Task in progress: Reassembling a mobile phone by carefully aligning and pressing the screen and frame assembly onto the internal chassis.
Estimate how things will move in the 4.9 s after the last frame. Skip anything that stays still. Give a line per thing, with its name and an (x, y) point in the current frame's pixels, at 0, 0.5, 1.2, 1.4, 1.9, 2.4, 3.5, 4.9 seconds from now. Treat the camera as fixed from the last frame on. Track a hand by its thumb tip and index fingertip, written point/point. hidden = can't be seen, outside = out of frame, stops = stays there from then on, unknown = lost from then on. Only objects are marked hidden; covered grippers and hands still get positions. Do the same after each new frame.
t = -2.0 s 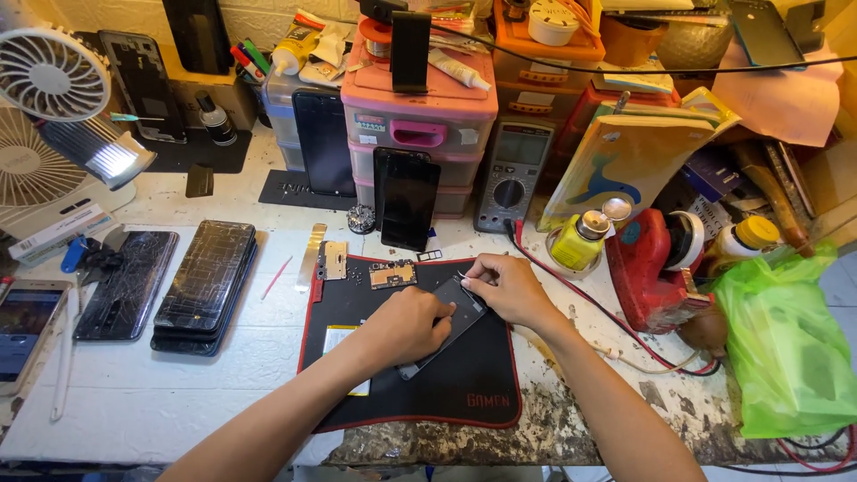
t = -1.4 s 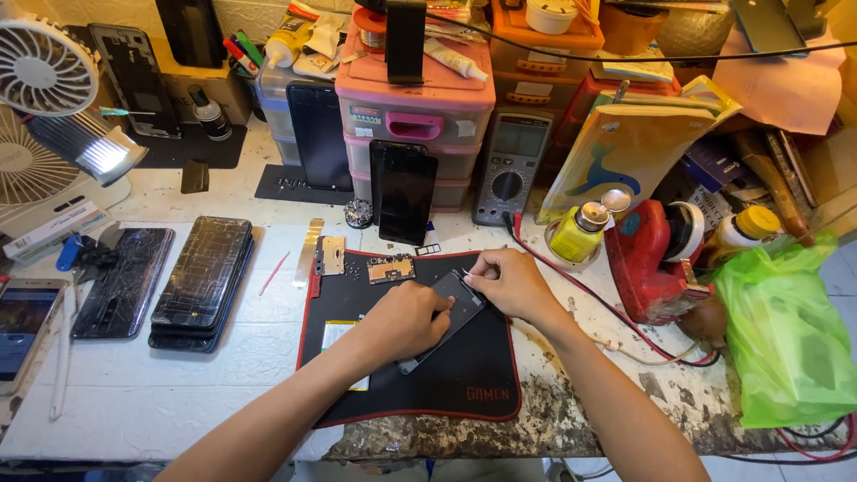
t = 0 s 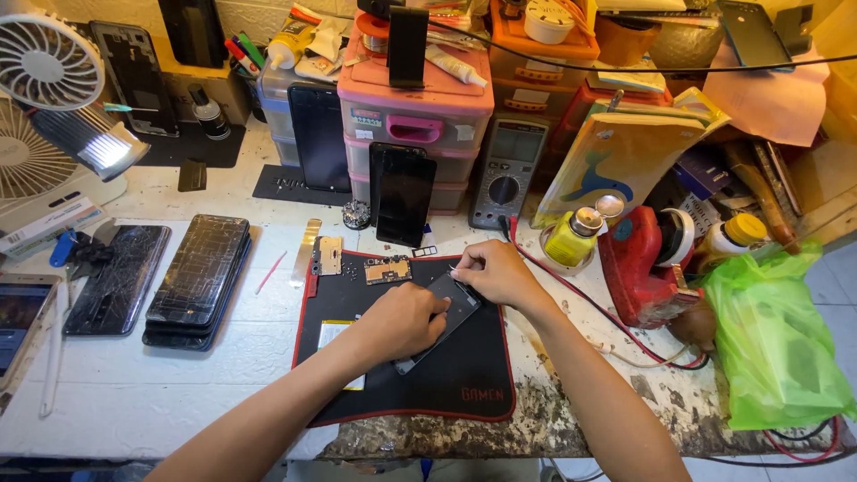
small white cleaning wad: (454, 272) (451, 270) (457, 278) (455, 278) (449, 272) (456, 277) (454, 274) (476, 260)
right hand: (457, 276)/(458, 276) (451, 274)/(451, 274) (462, 280)/(459, 280) (459, 276)/(455, 281) (454, 274)/(450, 278) (460, 279)/(454, 277) (460, 281)/(454, 277) (477, 260)/(470, 251)

